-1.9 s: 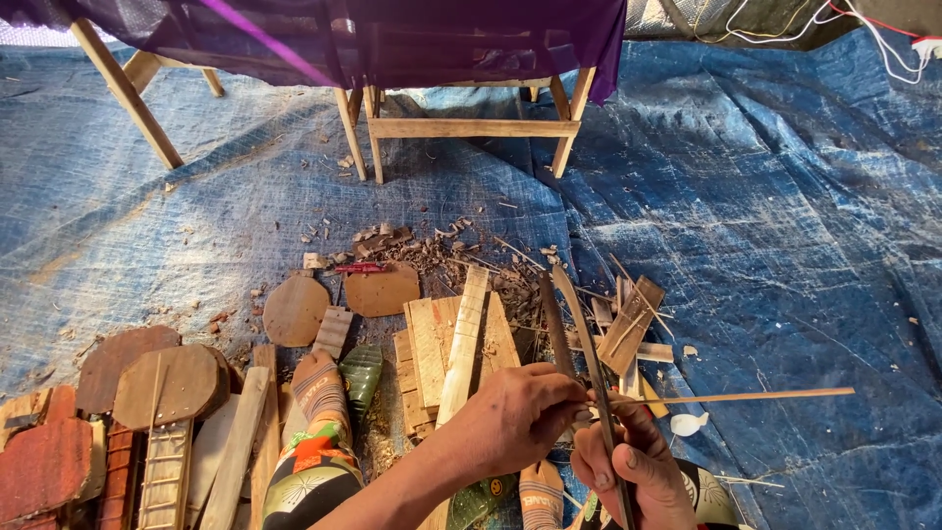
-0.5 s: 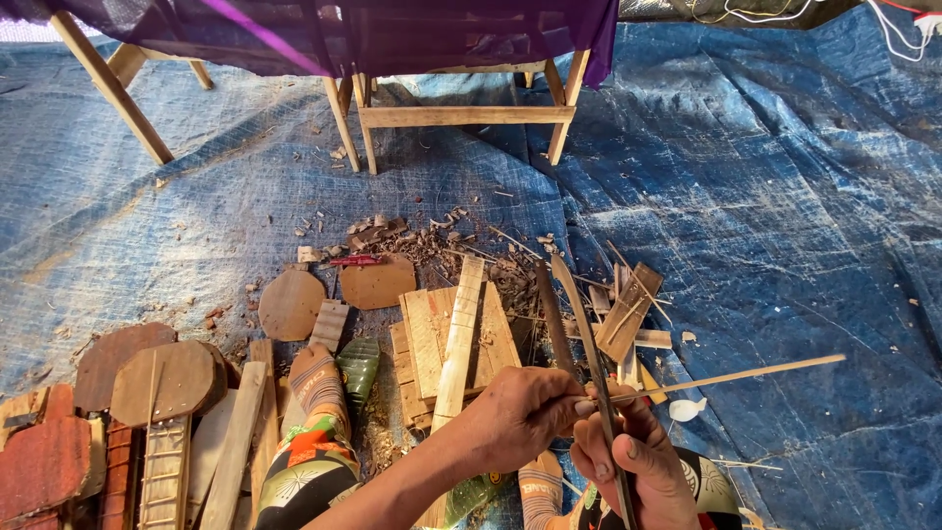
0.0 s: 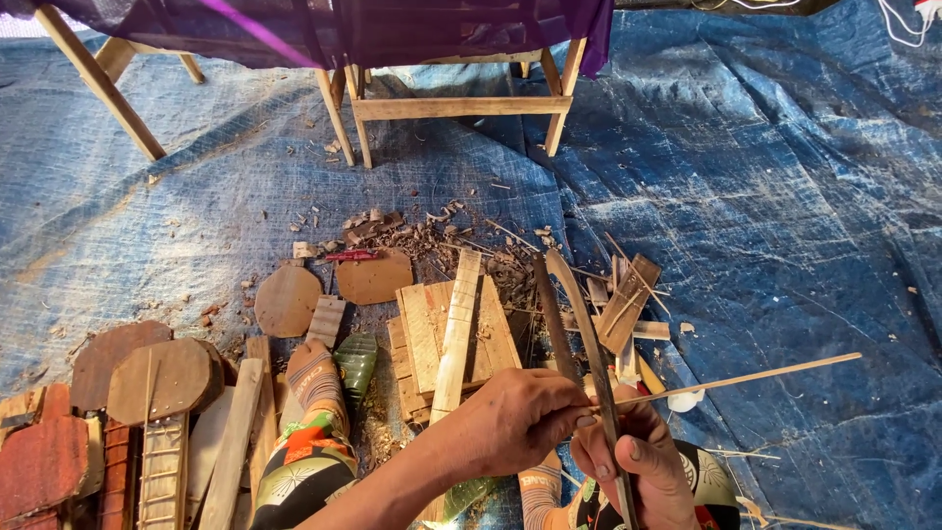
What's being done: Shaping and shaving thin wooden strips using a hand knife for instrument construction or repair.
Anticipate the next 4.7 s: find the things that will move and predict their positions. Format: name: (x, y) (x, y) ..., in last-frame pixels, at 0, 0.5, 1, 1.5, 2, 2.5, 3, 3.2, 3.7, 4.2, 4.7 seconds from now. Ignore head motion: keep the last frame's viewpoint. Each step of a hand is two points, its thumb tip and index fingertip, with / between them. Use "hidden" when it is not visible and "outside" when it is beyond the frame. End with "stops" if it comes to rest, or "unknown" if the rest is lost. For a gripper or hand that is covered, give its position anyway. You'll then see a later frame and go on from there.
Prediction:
curved sickle-shaped knife: (605, 400) (558, 403) (513, 423) (513, 439) stops
thin bamboo strip: (724, 383) (614, 316) (549, 277) (525, 322) (546, 320) (557, 327) (593, 395) (592, 395) (587, 393) (581, 384) (553, 328)
left hand: (580, 424)/(569, 428) (450, 324)/(446, 333) (473, 289)/(468, 306) (518, 323)/(513, 323) (538, 333)/(537, 308) (540, 323)/(546, 307) (542, 326)/(550, 313) (543, 327)/(551, 317) (547, 328)/(553, 322) (536, 314)/(542, 310) (542, 316)/(546, 306)
right hand: (620, 442)/(595, 402) (562, 433)/(545, 377) (502, 435)/(524, 433) (541, 334)/(528, 315) (557, 339)/(545, 322) (553, 339)/(547, 330) (557, 347)/(550, 345) (558, 348)/(554, 349) (558, 349)/(556, 355) (557, 343)/(545, 334) (551, 335)/(542, 327)

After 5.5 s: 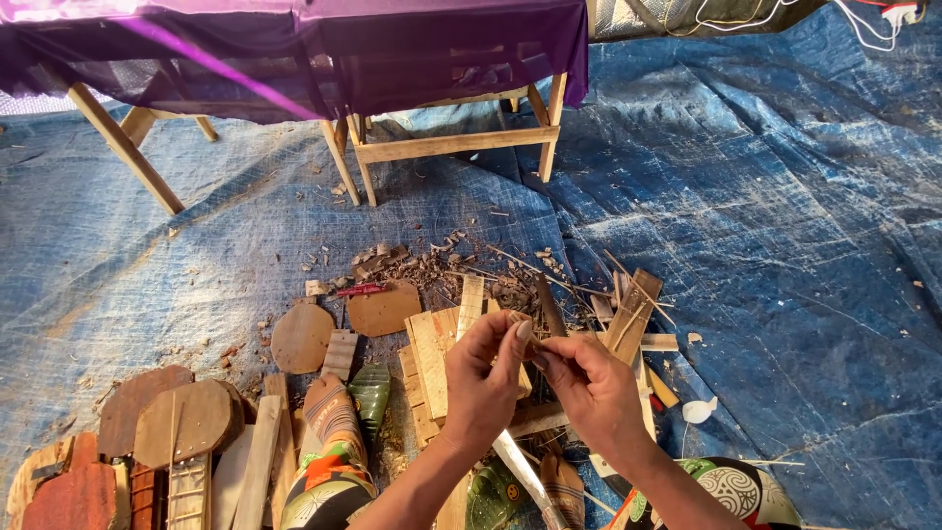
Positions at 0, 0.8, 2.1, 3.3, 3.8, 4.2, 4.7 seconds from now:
thin bamboo strip: (537, 343) (550, 356) (590, 420) (588, 418) (557, 366) hidden hidden
left hand: (528, 331)/(534, 327) (539, 344)/(541, 340) (558, 377)/(564, 373) (552, 360)/(552, 365) (549, 359)/(551, 355) (540, 410)/(529, 412) (540, 418)/(524, 424)
right hand: (541, 364)/(535, 349) (552, 383)/(549, 366) (580, 373)/(573, 356) (576, 368)/(565, 357) (566, 382)/(556, 370) (544, 414)/(549, 415) (543, 414)/(545, 415)

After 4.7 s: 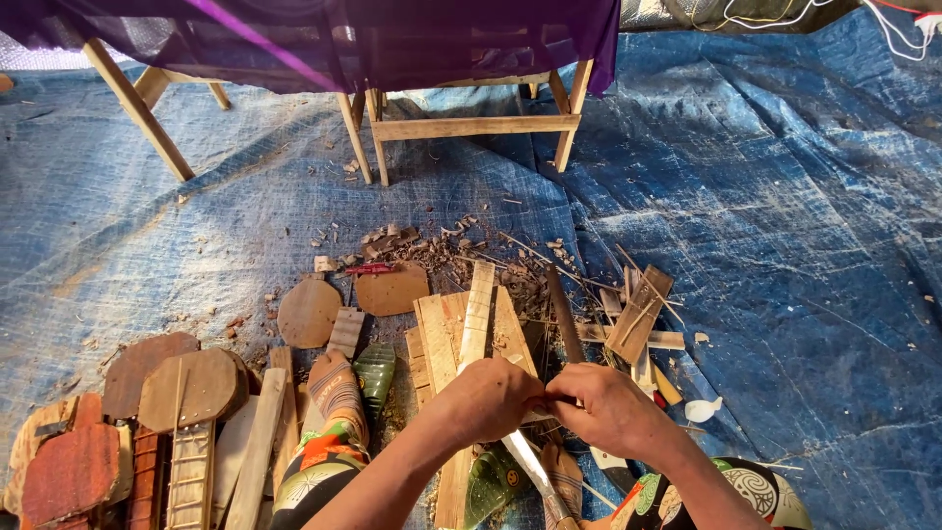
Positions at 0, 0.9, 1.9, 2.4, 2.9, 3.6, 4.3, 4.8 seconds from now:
curved sickle-shaped knife: (527, 458) (515, 434) (570, 386) (585, 384) (573, 382) (572, 387) stops
thin bamboo strip: hidden (575, 288) (619, 305) (663, 337) (662, 343) (647, 340) (654, 350) (663, 365)
left hand: (546, 409)/(529, 413) (495, 317)/(498, 327) (528, 353)/(527, 365) (559, 375)/(563, 381) (557, 377)/(558, 386) (554, 378)/(548, 393) (559, 381)/(551, 398) (551, 398)/(555, 401)
right hand: (549, 405)/(550, 406) (509, 457)/(523, 439) (618, 447)/(551, 382) (608, 436)/(565, 355) (599, 439)/(564, 359) (596, 431)/(560, 361) (603, 434)/(567, 365) (604, 457)/(580, 388)

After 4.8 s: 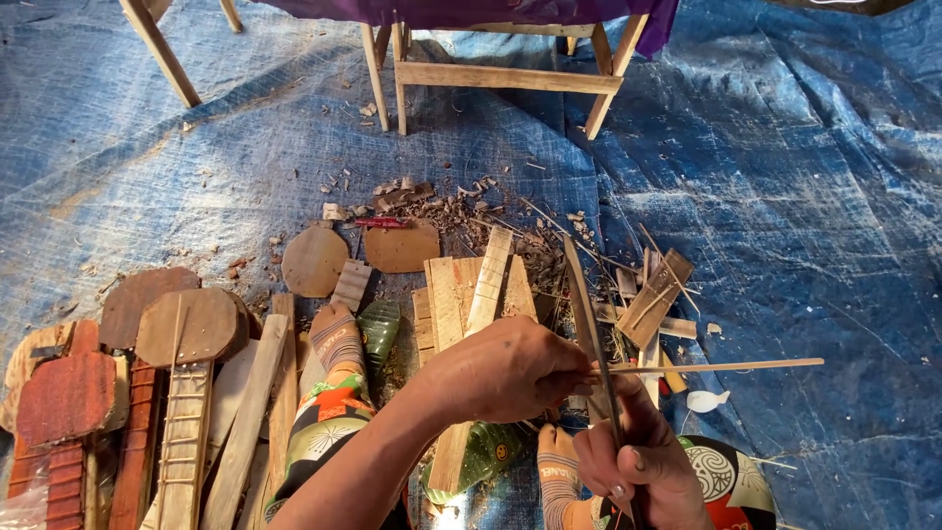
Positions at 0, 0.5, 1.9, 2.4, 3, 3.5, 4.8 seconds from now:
curved sickle-shaped knife: (605, 383) (603, 384) (634, 378) (626, 378) (626, 377) (623, 381) (617, 387)
thin bamboo strip: (706, 367) (705, 365) (737, 366) (726, 370) (738, 381) (719, 376) (716, 368)
left hand: (577, 385)/(580, 388) (569, 388)/(567, 388) (601, 374)/(597, 377) (595, 385)/(580, 386) (592, 394)/(601, 390) (600, 390)/(586, 390) (593, 386)/(586, 382)
right hand: (625, 452)/(603, 376) (624, 438)/(596, 371) (652, 443)/(624, 366) (644, 448)/(622, 377) (643, 455)/(621, 384) (639, 444)/(609, 371) (628, 436)/(601, 362)

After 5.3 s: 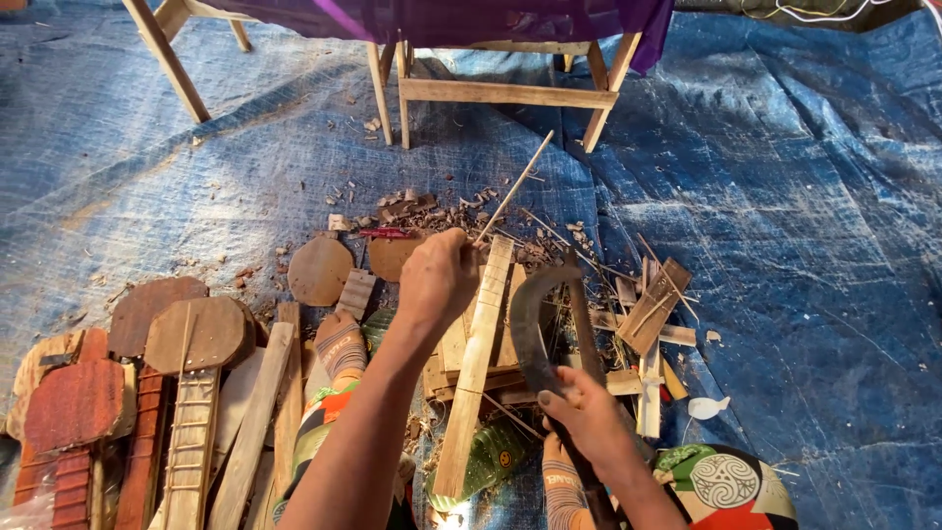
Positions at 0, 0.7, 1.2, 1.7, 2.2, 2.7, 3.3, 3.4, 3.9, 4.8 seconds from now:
curved sickle-shaped knife: (542, 380) (531, 408) stops
thin bamboo strip: (514, 188) (561, 208) (599, 246) (642, 261) (643, 282) (580, 328) (586, 337) (588, 336) (576, 321) (594, 348)
left hand: (475, 250)/(468, 265) (507, 273)/(502, 290) (552, 296)/(549, 320) (563, 292)/(565, 316) (571, 299)/(569, 295) (588, 333)/(558, 360) (586, 333)/(578, 361) (586, 331)/(579, 361) (564, 324)/(553, 334) (565, 298)/(583, 299)
right hand: (543, 403)/(546, 377) (528, 364)/(528, 366) (579, 295)/(572, 266) (599, 292)/(597, 272) (593, 300)/(586, 282) (583, 332)/(574, 332) (591, 340)/(581, 342) (593, 339)/(584, 342) (591, 324)/(579, 320) (590, 304)/(583, 296)

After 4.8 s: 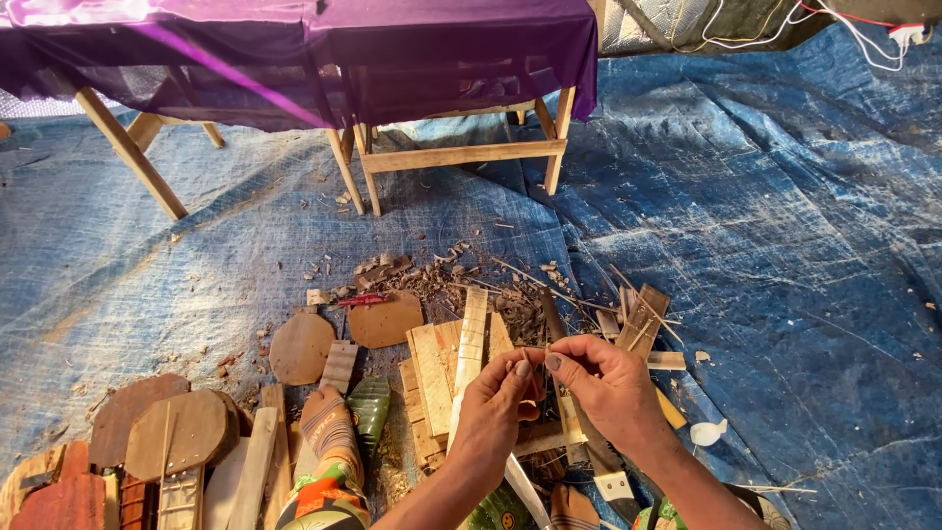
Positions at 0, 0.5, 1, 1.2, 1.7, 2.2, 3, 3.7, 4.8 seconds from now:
thin bamboo strip: (562, 412) (570, 418) hidden hidden hidden (541, 396) (561, 332) (593, 336) (608, 336)
left hand: (527, 363)/(546, 361) (535, 371)/(548, 367) (533, 373)/(544, 366) (531, 371)/(545, 368) (520, 358)/(536, 359) (526, 373)/(535, 381) (509, 362)/(514, 381) (529, 370)/(541, 390) (538, 379)/(538, 381)
right hand: (552, 367)/(546, 358) (546, 377)/(537, 357) (546, 377)/(531, 361) (544, 380)/(529, 362) (537, 386)/(531, 372) (550, 407)/(549, 416) (549, 391)/(551, 381) (567, 361)/(562, 365) (575, 360)/(567, 361)

